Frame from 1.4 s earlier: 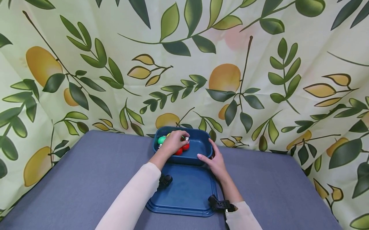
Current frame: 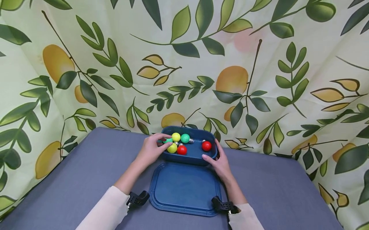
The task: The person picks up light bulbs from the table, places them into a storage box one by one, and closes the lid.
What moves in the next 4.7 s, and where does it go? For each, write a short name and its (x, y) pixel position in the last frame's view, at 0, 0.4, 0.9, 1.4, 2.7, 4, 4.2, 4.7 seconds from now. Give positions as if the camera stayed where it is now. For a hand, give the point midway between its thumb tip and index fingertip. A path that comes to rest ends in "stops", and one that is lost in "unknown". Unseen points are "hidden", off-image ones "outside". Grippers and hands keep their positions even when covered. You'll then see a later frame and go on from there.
blue storage box lid: (186, 188) (186, 188) (186, 188) (186, 188) (186, 187) (193, 175) (194, 171) (199, 147)
left hand: (173, 142) (159, 144) (157, 157) (160, 178) (162, 186) (159, 163) (157, 160) (154, 135)
right hand: (212, 148) (216, 148) (217, 163) (216, 188) (213, 194) (232, 172) (237, 168) (251, 149)

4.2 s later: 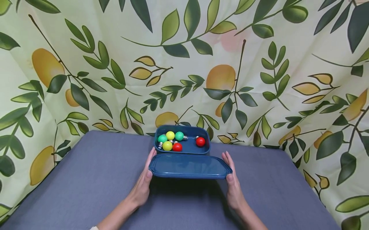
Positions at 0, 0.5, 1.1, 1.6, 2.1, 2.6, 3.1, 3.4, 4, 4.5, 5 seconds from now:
blue storage box lid: (190, 166) (193, 143) (194, 130) (196, 127) (196, 120) (192, 121) (185, 134) (183, 140) stops
left hand: (153, 158) (150, 134) (152, 122) (157, 120) (160, 122) (167, 123) (165, 132) (165, 136) stops
right hand: (229, 160) (241, 141) (241, 127) (237, 124) (235, 122) (222, 124) (208, 134) (205, 139) stops

